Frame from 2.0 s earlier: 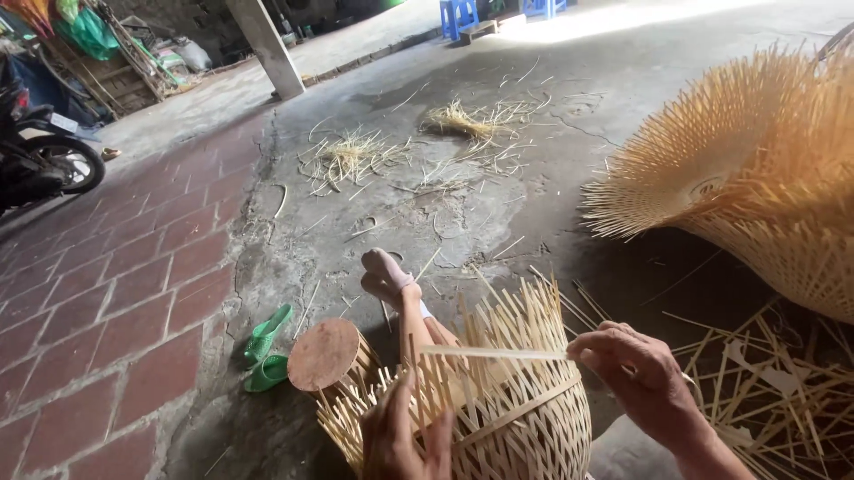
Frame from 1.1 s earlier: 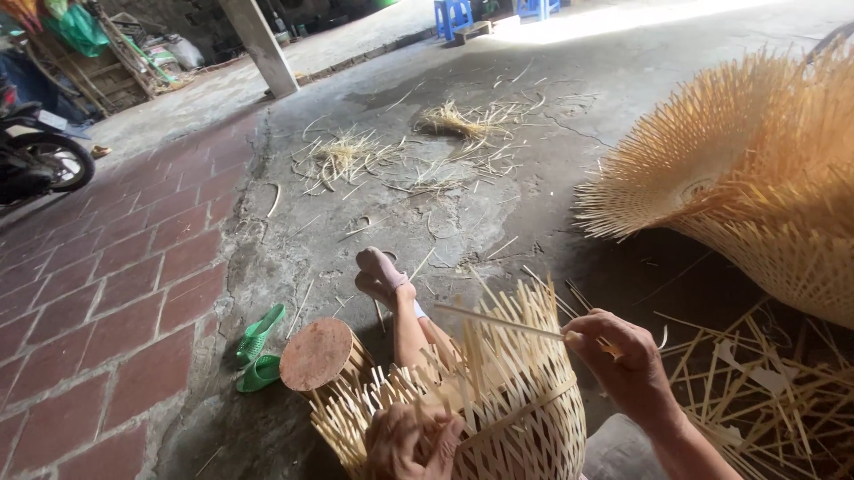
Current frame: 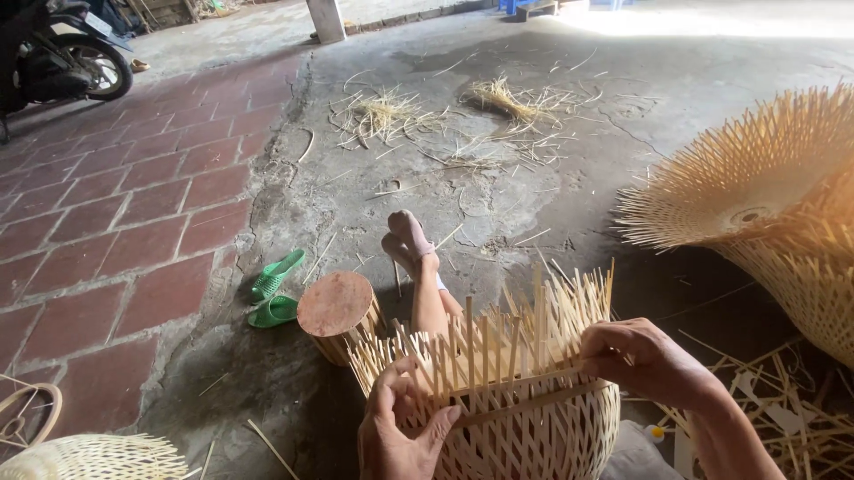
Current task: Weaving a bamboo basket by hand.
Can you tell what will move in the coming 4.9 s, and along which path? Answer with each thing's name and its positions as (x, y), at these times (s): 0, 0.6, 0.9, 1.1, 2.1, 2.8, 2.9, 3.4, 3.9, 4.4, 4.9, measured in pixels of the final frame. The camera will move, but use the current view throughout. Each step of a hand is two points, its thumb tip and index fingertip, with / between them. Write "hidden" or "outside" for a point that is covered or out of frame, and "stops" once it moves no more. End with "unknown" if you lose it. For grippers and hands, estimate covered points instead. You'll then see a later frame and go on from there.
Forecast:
partly woven bamboo basket: (496, 397) (497, 394) (499, 396) (496, 398) (485, 408) (491, 406) (491, 407) (495, 398) (516, 381) stops
long flat bamboo strip: (574, 371) (575, 372) (577, 373) (566, 370) (546, 374) (557, 373) (559, 374) (567, 366) (592, 350) stops
left hand: (455, 407)/(422, 376) (443, 402)/(437, 384) (458, 409)/(449, 401) (457, 411)/(440, 397) (425, 413)/(404, 399) (431, 398)/(426, 388) (428, 401)/(426, 383) (438, 391)/(441, 379) (465, 363)/(474, 351) (467, 355)/(470, 338) (480, 371)/(480, 345)
right hand: (582, 363)/(598, 365) (583, 369)/(596, 368) (584, 370)/(590, 371) (564, 372)/(570, 370) (556, 380)/(555, 367) (576, 382)/(575, 363) (574, 381)/(573, 364) (576, 367)/(579, 359) (607, 345)/(612, 346) stops

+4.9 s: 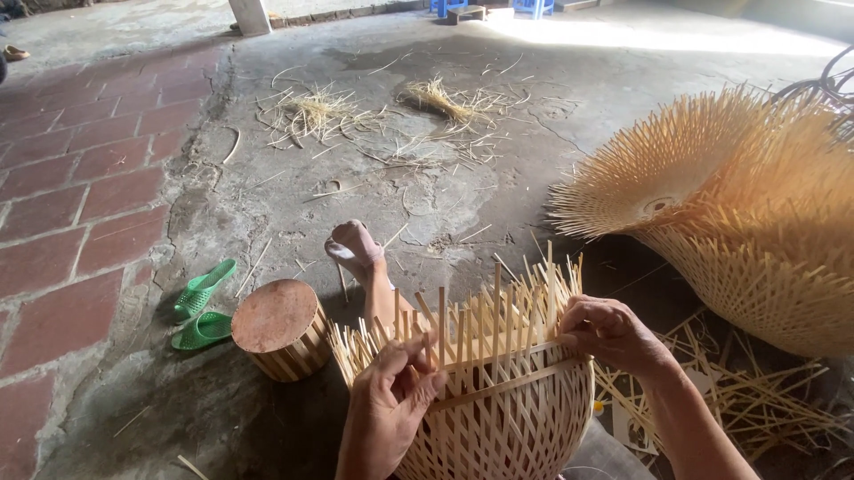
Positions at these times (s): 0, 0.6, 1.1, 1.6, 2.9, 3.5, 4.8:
long flat bamboo strip: (550, 344) (554, 346) (542, 348) (535, 351) stops
left hand: (443, 375)/(442, 348) (429, 386)/(428, 375) (437, 390)/(419, 355) (437, 394)/(399, 348) (387, 377)/(380, 365) (398, 389)/(385, 372) (405, 380)/(397, 360)
right hand: (564, 339)/(565, 339) (560, 344)/(569, 344) (543, 354)/(544, 346) (545, 346)/(543, 341) (554, 349)/(555, 343) stops

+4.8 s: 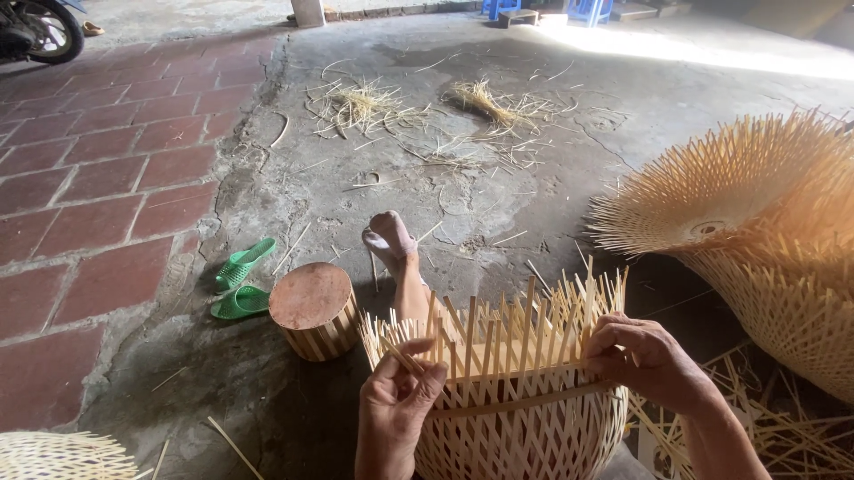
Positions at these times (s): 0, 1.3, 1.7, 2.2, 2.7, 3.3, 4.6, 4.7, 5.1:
partly woven bamboo basket: (502, 391) (501, 386) (501, 388) (501, 386) (500, 388) (496, 395) (506, 386) (489, 384) (511, 375)
long flat bamboo strip: (574, 365) (577, 360) (577, 361) (577, 361) (576, 363) (588, 368) (563, 368) (587, 353) (638, 336)
left hand: (439, 372)/(431, 352) (432, 381)/(390, 339) (428, 383)/(418, 366) (428, 391)/(430, 388) (430, 393)/(432, 389) (430, 402)/(431, 385) unknown
right hand: (588, 364)/(593, 360) (597, 359)/(604, 360) (598, 360)/(610, 361) (596, 359)/(605, 360) (598, 356)/(611, 359) (603, 369)/(596, 359) (562, 367)/(561, 362) (560, 366)/(559, 362) (550, 362)/(549, 349)

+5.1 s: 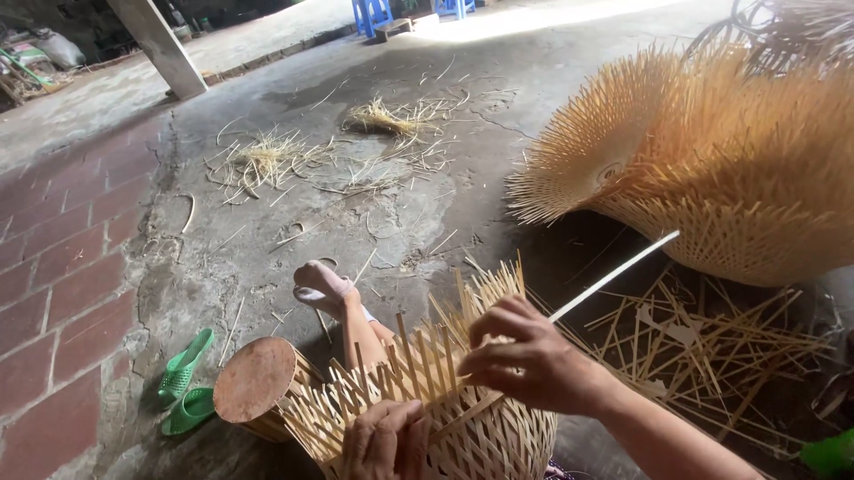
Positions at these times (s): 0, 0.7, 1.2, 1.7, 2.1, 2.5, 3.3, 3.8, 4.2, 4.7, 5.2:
partly woven bamboo basket: (440, 407) (441, 412) (438, 418) (437, 428) (436, 420) (440, 416) (437, 426) (443, 432) (434, 433) stops
long flat bamboo strip: (540, 325) (527, 328) (511, 342) (525, 349) (504, 351) (525, 340) (508, 357) (520, 354) (505, 354) (500, 361) (503, 354)
left hand: (419, 428)/(409, 411) (417, 417)/(394, 393) (410, 412)/(404, 415) (407, 415)/(399, 408) (420, 409)/(368, 375) (403, 419)/(384, 377) (405, 414)/(381, 383) (402, 438)/(399, 443) (393, 428)/(394, 429) (367, 415)/(369, 402) (388, 429)/(384, 424)
right hand: (463, 385)/(459, 372) (432, 383)/(438, 374) (416, 394)/(415, 380) (415, 407)/(413, 393) (413, 419)/(413, 409) (408, 420)/(405, 404) (407, 425)/(406, 408) (400, 427)/(406, 415) (396, 430)/(403, 411) (393, 425)/(396, 418) (387, 418)/(389, 407)

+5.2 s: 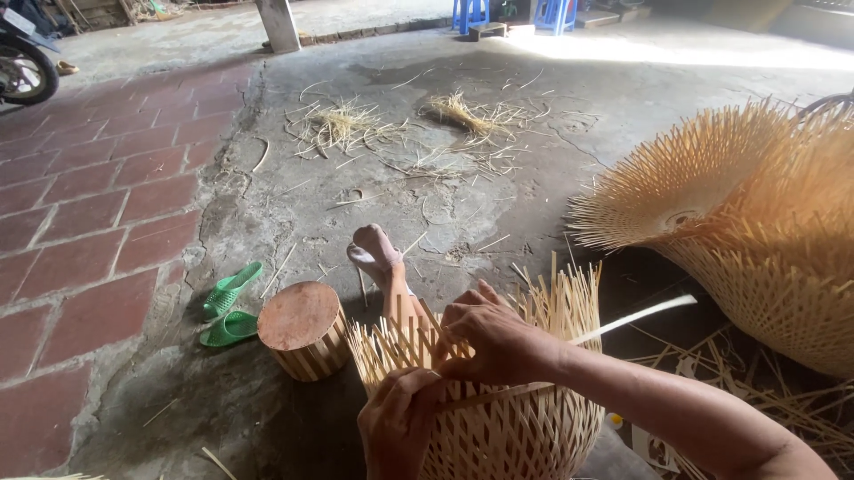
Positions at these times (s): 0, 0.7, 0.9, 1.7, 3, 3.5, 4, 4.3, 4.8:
partly woven bamboo basket: (483, 393) (475, 397) (475, 395) (467, 400) (481, 382) (476, 375) (462, 377) (459, 377) (441, 380)
left hand: (439, 382)/(435, 376) (416, 380)/(414, 377) (423, 391)/(414, 387) (416, 368)/(412, 350) (410, 382)/(408, 381) (447, 388)/(433, 391) (448, 404)/(436, 406) (422, 402)/(415, 406) (422, 402)/(415, 396)
right hand: (441, 371)/(443, 363) (435, 365)/(445, 360) (435, 362)/(443, 357) (422, 392)/(422, 380) (568, 323)/(569, 319) (446, 356)/(437, 347) (441, 356)/(434, 343) (448, 359)/(441, 350) (423, 362)/(427, 326)

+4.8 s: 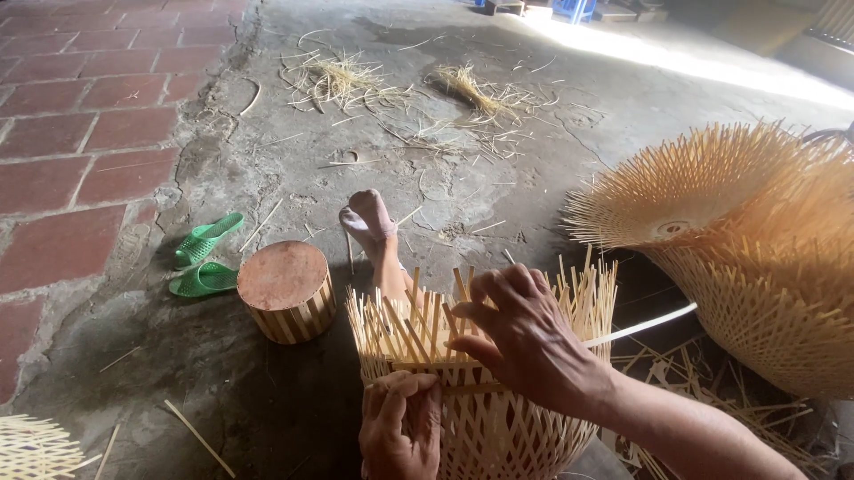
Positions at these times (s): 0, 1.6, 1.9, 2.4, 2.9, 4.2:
partly woven bamboo basket: (486, 376) (493, 376) (507, 390) (505, 386) (501, 384) (500, 377)
long flat bamboo strip: (582, 345) (594, 342) (615, 352) (614, 348) (607, 348) (603, 344)
right hand: (452, 350)/(458, 312) (687, 320)/(690, 312) (499, 397)/(491, 377) (477, 407)/(463, 373) (511, 396)/(487, 367) (540, 472)/(513, 381)

